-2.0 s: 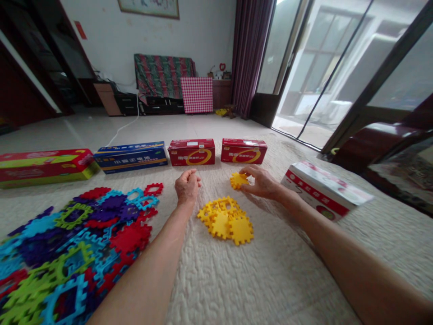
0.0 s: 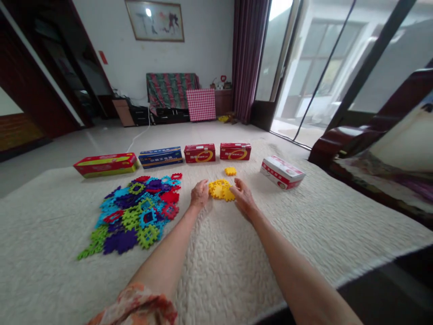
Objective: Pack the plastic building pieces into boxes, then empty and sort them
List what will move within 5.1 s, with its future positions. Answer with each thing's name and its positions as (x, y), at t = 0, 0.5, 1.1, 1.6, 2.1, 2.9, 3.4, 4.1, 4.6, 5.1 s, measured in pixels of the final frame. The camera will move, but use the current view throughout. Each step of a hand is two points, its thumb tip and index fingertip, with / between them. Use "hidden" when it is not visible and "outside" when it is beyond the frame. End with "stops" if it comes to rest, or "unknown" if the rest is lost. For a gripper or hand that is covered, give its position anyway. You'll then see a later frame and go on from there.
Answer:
solid yellow plastic tile: (229, 194) (226, 192) (224, 193) (226, 197) (226, 194) (225, 195) (234, 188) (233, 170) (230, 167) (228, 166)
left hand: (206, 186)/(210, 181) (215, 187)/(211, 178) (216, 186)/(216, 180) (214, 185)/(216, 183) (214, 184)/(216, 183) (214, 184)/(216, 184) (214, 184)/(216, 184) (204, 175)/(206, 173) stops
right hand: (231, 188)/(233, 178) (222, 199)/(228, 186) (219, 199)/(222, 183) (223, 203)/(224, 184) (228, 200)/(226, 190) (229, 202)/(224, 192) (235, 193)/(236, 183) (232, 176)/(235, 170) (229, 171)/(232, 166) (224, 180)/(221, 177)

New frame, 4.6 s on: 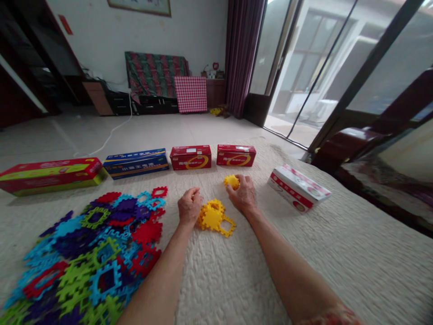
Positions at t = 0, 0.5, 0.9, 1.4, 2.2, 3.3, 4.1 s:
solid yellow plastic tile: (212, 218) (212, 218) (210, 217) (222, 202) (231, 181) (230, 180) hidden
yellow plastic frame piece: hidden hidden hidden hidden (215, 208) (229, 200) (232, 182)
right hand: (230, 184)/(234, 176) (225, 201)/(221, 197) (212, 232)/(208, 209) (220, 212)/(221, 197) (229, 184)/(231, 177) (230, 197)/(227, 197) (238, 192)/(230, 182)

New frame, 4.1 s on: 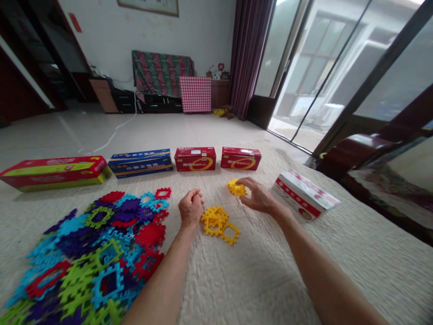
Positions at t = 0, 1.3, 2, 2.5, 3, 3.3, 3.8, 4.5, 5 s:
yellow plastic frame piece: (218, 214) (219, 213) (236, 210) (238, 184) stops
yellow plastic frame piece: (229, 233) (229, 233) (229, 233) (229, 233) (229, 233) (229, 233) (230, 236) (235, 221) (235, 211)
bunch of yellow plastic pieces: (213, 220) (213, 220) (213, 220) (213, 220) (213, 220) (213, 220) (217, 233) (216, 221) (216, 219)
left hand: (198, 195)/(201, 190) (198, 195)/(202, 190) (198, 195)/(201, 190) (198, 195)/(202, 190) (198, 195)/(202, 190) (205, 197)/(209, 192) (218, 227)/(219, 218) (216, 215)/(219, 211) (213, 213)/(216, 209)
right hand: (243, 197)/(235, 186) (223, 209)/(219, 205) (238, 220)/(236, 206) (239, 193)/(241, 183) (238, 190)/(238, 184) (227, 226)/(225, 212) (227, 242)/(226, 235) (241, 214)/(234, 217) (240, 207)/(239, 199)

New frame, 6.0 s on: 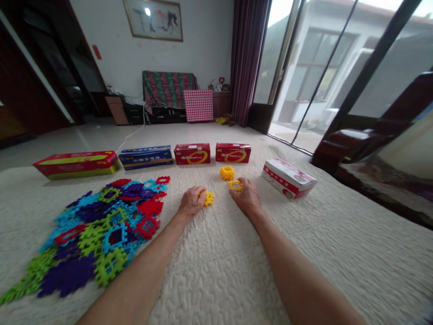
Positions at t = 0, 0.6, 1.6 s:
left hand: (204, 193)/(207, 192) (201, 191)/(205, 189) (193, 181)/(199, 178)

